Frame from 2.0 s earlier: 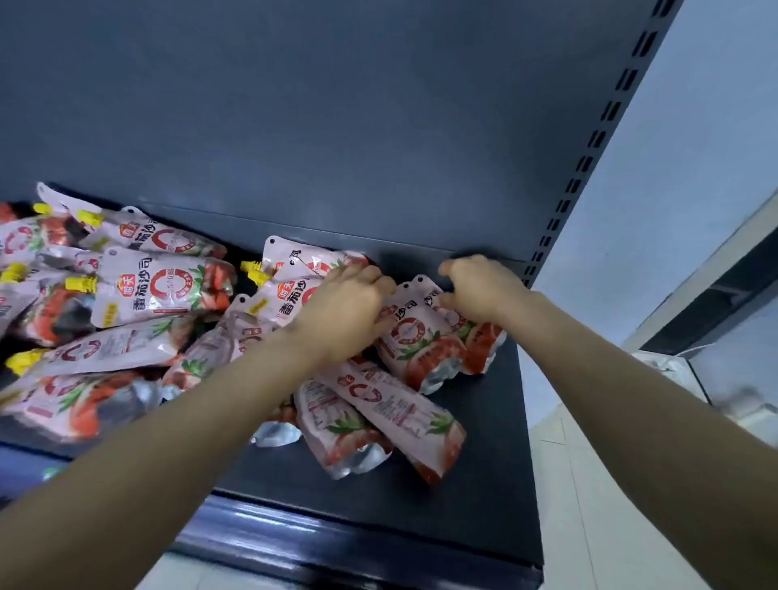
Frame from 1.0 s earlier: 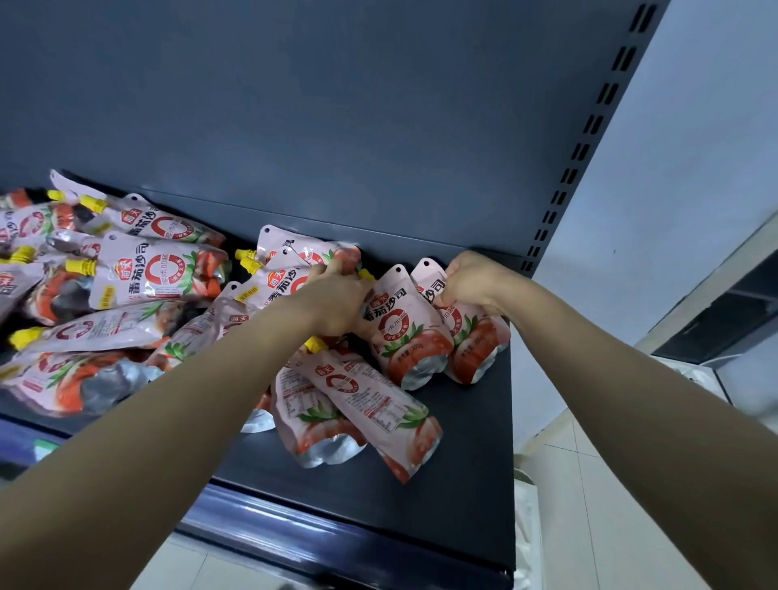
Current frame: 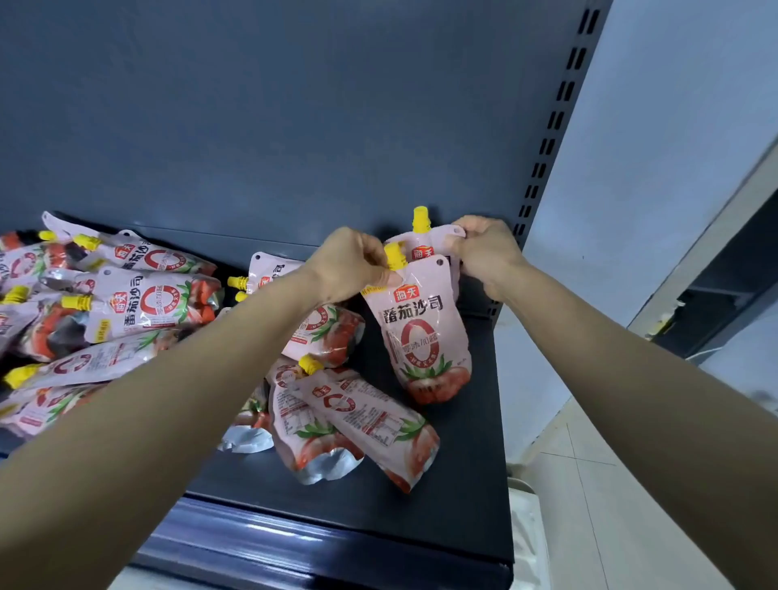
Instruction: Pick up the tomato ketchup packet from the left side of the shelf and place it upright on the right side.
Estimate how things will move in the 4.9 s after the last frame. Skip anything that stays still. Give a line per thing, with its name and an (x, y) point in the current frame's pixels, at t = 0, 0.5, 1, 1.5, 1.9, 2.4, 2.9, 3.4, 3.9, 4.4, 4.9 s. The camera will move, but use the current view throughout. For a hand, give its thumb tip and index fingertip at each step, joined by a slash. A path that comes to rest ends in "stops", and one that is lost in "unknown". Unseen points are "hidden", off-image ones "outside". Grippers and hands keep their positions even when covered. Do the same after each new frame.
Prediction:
pink ketchup pouch with yellow cap: (432, 252) (437, 265) (412, 274) stops
pink ketchup pouch with yellow cap: (419, 328) (399, 309) (407, 319) (249, 415) stops
pink ketchup pouch with yellow cap: (371, 423) (371, 423) (371, 423) (371, 423) (371, 423) (394, 422) (386, 396) (372, 378) (392, 372) (400, 388) (430, 359)
pink ketchup pouch with yellow cap: (322, 331) (322, 331) (322, 331) (322, 331) (322, 331) (322, 331) (322, 331) (305, 326) (317, 322) (322, 321) (316, 341)
left hand: (398, 282)/(388, 279) (404, 268)/(389, 280) (389, 267)/(385, 256) (299, 311)/(289, 252) (260, 394)/(262, 338) (261, 397)/(256, 360) (310, 386)/(285, 349) (296, 335)/(253, 315) (293, 317)/(264, 313) (293, 303)/(293, 295) (306, 307)/(296, 308)
right hand: (446, 245)/(441, 243) (453, 246)/(440, 242) (454, 215)/(451, 195) (343, 299)/(350, 268) (323, 391)/(365, 408) (344, 409)/(372, 382) (367, 374)/(366, 335) (372, 352)/(364, 313) (400, 345)/(398, 309) (406, 347)/(401, 323) (471, 288)/(446, 278)

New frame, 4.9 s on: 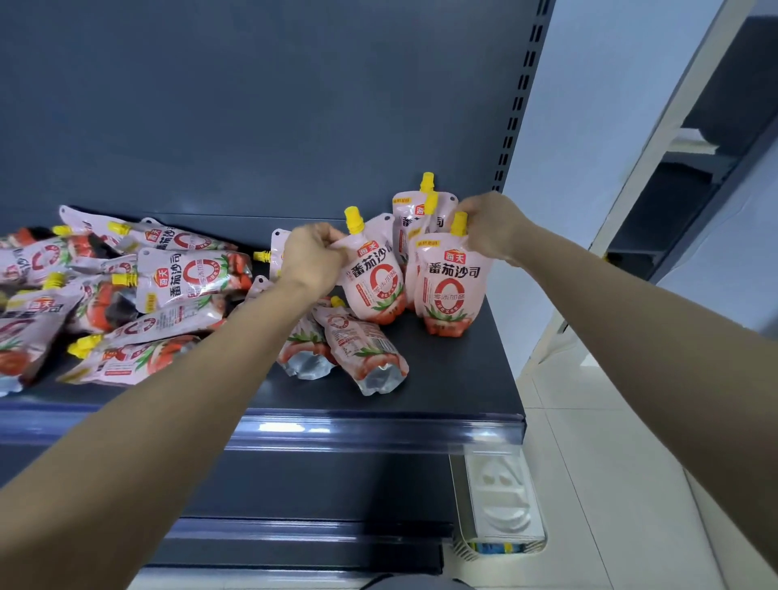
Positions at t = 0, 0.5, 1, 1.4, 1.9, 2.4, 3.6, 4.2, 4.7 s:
pink ketchup pouch with yellow cap: (450, 282) (450, 277) (453, 242) (415, 247) stops
pink ketchup pouch with yellow cap: (371, 270) (395, 282) (448, 315) (381, 306) stops
pink ketchup pouch with yellow cap: (281, 249) (281, 249) (281, 249) (281, 249) (281, 249) (281, 249) (279, 256) (303, 267) (299, 226)
pink ketchup pouch with yellow cap: (305, 347) (305, 347) (305, 347) (305, 347) (305, 347) (305, 347) (305, 347) (305, 347) (291, 333)
left hand: (350, 253)/(349, 249) (374, 250)/(372, 251) (437, 290)/(438, 285) (353, 264)/(350, 260) (278, 286)/(275, 280) (262, 280)/(262, 272) (256, 283)/(263, 269) (269, 297)/(275, 286) (293, 300)/(288, 286)
right hand: (474, 226)/(453, 224) (469, 229)/(455, 224) (469, 221)/(458, 219) (399, 176)/(386, 173) (322, 269)/(325, 260) (325, 290)/(336, 270) (297, 268)/(299, 251) (303, 267)/(314, 257) (343, 206)/(336, 201)

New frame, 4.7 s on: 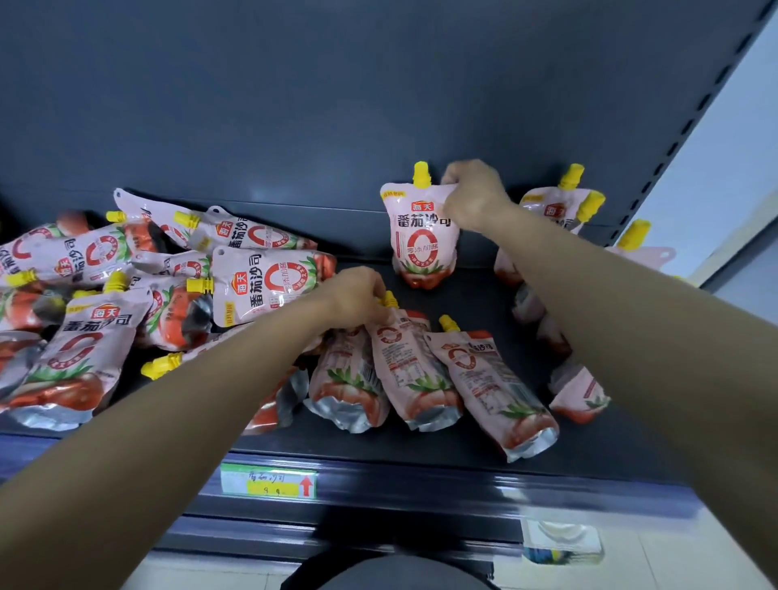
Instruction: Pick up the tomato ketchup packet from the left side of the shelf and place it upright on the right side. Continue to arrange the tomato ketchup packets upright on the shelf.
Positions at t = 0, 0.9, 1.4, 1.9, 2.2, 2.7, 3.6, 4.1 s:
pink ketchup pouch with yellow cap: (422, 234) (446, 230) (462, 228) (462, 221) (467, 205) (470, 202) (449, 197) (449, 197)
pink ketchup pouch with yellow cap: (411, 369) (421, 279) (436, 284) (432, 275) (439, 266) (441, 265) (438, 250) (438, 250)
pink ketchup pouch with yellow cap: (492, 389) (492, 389) (492, 389) (492, 389) (492, 389) (492, 389) (492, 389) (507, 398)
left hand: (396, 317)/(383, 297) (403, 239)/(407, 236) (454, 235)/(456, 216) (440, 246)/(451, 219) (439, 229)/(442, 223) (440, 215)/(435, 199) (387, 321)/(391, 272) (356, 332)/(342, 304)
right hand: (455, 202)/(443, 195) (473, 194)/(478, 200) (475, 205)/(464, 197) (485, 198)/(491, 205) (497, 200)/(489, 204) (517, 198)/(515, 191) (417, 371)/(466, 350) (468, 331)/(469, 309)

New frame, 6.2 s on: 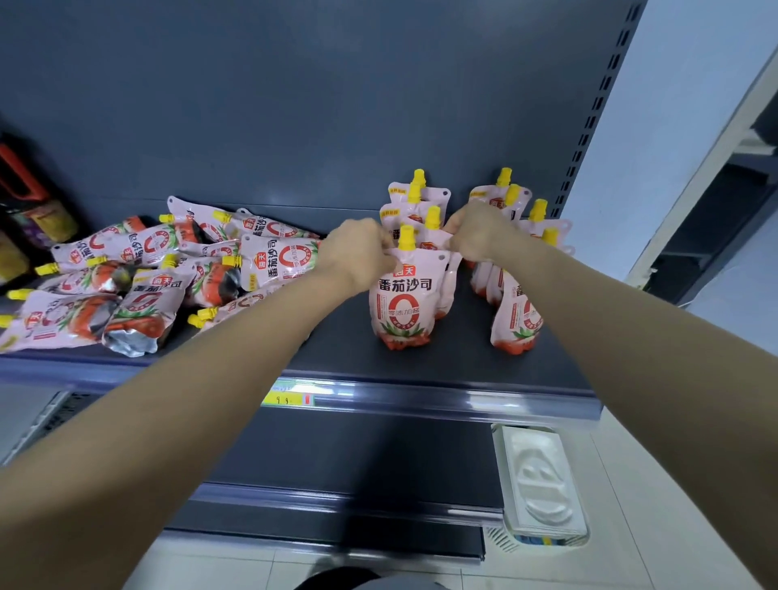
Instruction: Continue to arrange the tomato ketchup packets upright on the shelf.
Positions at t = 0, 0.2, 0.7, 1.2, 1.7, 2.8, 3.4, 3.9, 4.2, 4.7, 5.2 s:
pink ketchup pouch with yellow cap: (442, 262) (443, 249) (440, 242) (379, 239) stops
pink ketchup pouch with yellow cap: (406, 298) (407, 297) (415, 304) (412, 313) stops
pink ketchup pouch with yellow cap: (280, 259) (280, 259) (280, 259) (280, 259) (280, 259) (315, 234) (333, 226) (353, 213) (332, 199) (352, 201) (347, 190)
pink ketchup pouch with yellow cap: (239, 307) (239, 307) (239, 307) (239, 307) (239, 307) (257, 289) (281, 262) (300, 234) (316, 236) (315, 226) (314, 225)
left hand: (393, 261)/(388, 264) (397, 276)/(395, 270) (411, 280)/(414, 276) (291, 216)/(289, 196) (186, 242)/(186, 215) (230, 313)/(246, 298) (253, 262)/(258, 268) (311, 219)/(305, 209) (309, 232)/(302, 230) (305, 218)/(295, 223) (297, 211)/(296, 202)
right hand: (452, 238)/(446, 234) (455, 233)/(449, 231) (463, 213)/(454, 221) (330, 166)/(333, 160) (246, 226)/(239, 211) (315, 204)/(313, 203) (334, 198)/(337, 189) (342, 197)/(346, 189) (353, 189)/(354, 183) (365, 176)/(358, 173) (354, 151)/(355, 160)

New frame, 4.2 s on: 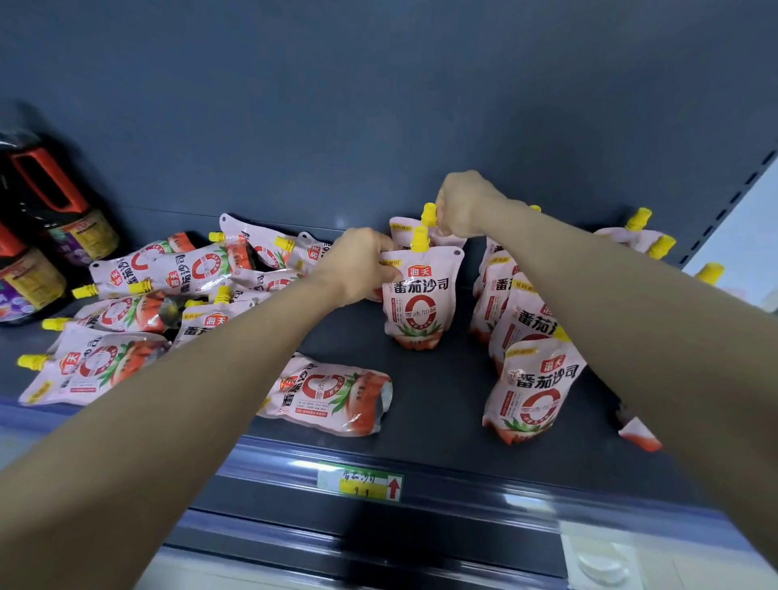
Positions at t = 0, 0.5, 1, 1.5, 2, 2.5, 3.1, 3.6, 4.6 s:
pink ketchup pouch with yellow cap: (419, 234) (439, 235) (430, 223) stops
pink ketchup pouch with yellow cap: (419, 296) (414, 280) (414, 279) (396, 266) stops
pink ketchup pouch with yellow cap: (326, 397) (326, 397) (326, 397) (326, 397) (326, 397) (327, 403) (348, 359) (370, 323) (400, 289)
pink ketchup pouch with yellow cap: (207, 321) (207, 321) (207, 321) (207, 321) (207, 321) (207, 321) (202, 357) (226, 343) (389, 373)
left hand: (397, 278)/(391, 277) (390, 260)/(380, 265) (385, 252)/(381, 239) (256, 300)/(255, 278) (203, 343)/(181, 319) (223, 340)/(183, 355) (214, 346)/(187, 328) (241, 319)/(236, 296) (385, 353)/(390, 331)
right hand: (447, 224)/(456, 222) (461, 208)/(459, 208) (457, 180)/(455, 191) (294, 321)/(309, 305) (283, 393)/(303, 362) (286, 408)/(302, 370) (323, 334)/(318, 309) (391, 286)/(393, 284) (449, 275)/(443, 278)

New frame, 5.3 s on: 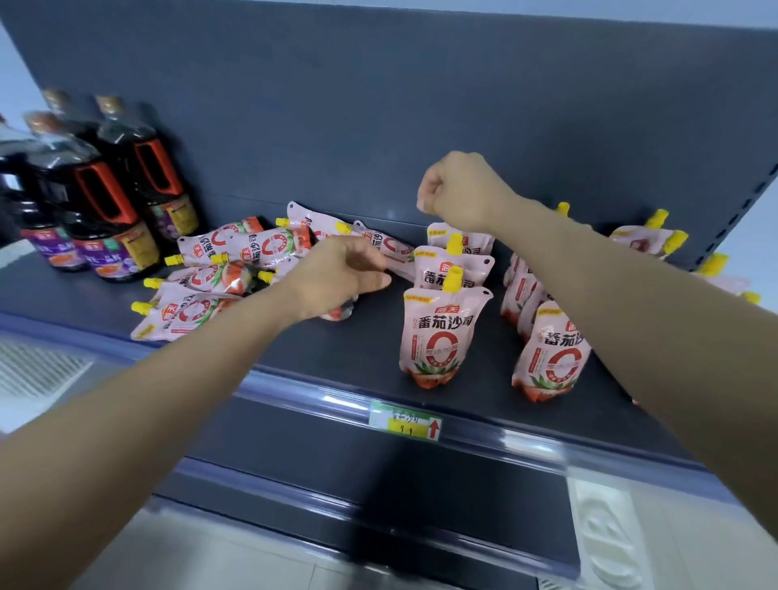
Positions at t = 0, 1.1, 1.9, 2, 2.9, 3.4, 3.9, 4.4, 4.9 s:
pink ketchup pouch with yellow cap: (387, 247) (376, 242) (373, 225) (367, 221) (352, 198) (342, 187) (291, 185) stops
pink ketchup pouch with yellow cap: (334, 304) (326, 298) (337, 281) (340, 272) (344, 279) (344, 279) (265, 281) (236, 292) (244, 289)
left hand: (387, 278)/(385, 272) (271, 286)/(274, 270) (301, 248)/(295, 245) (310, 240)/(301, 238) (346, 237)/(341, 238) (340, 241)/(334, 240) (246, 244)/(244, 244) (212, 249)/(209, 250) (224, 243)/(218, 244)
right hand: (430, 200)/(422, 206) (362, 236)/(338, 219) (370, 205)/(367, 195) (377, 193)/(373, 189) (390, 179)/(398, 181) (387, 180)/(385, 180) (324, 240)/(314, 231) (312, 285)/(297, 259) (319, 262)/(308, 252)

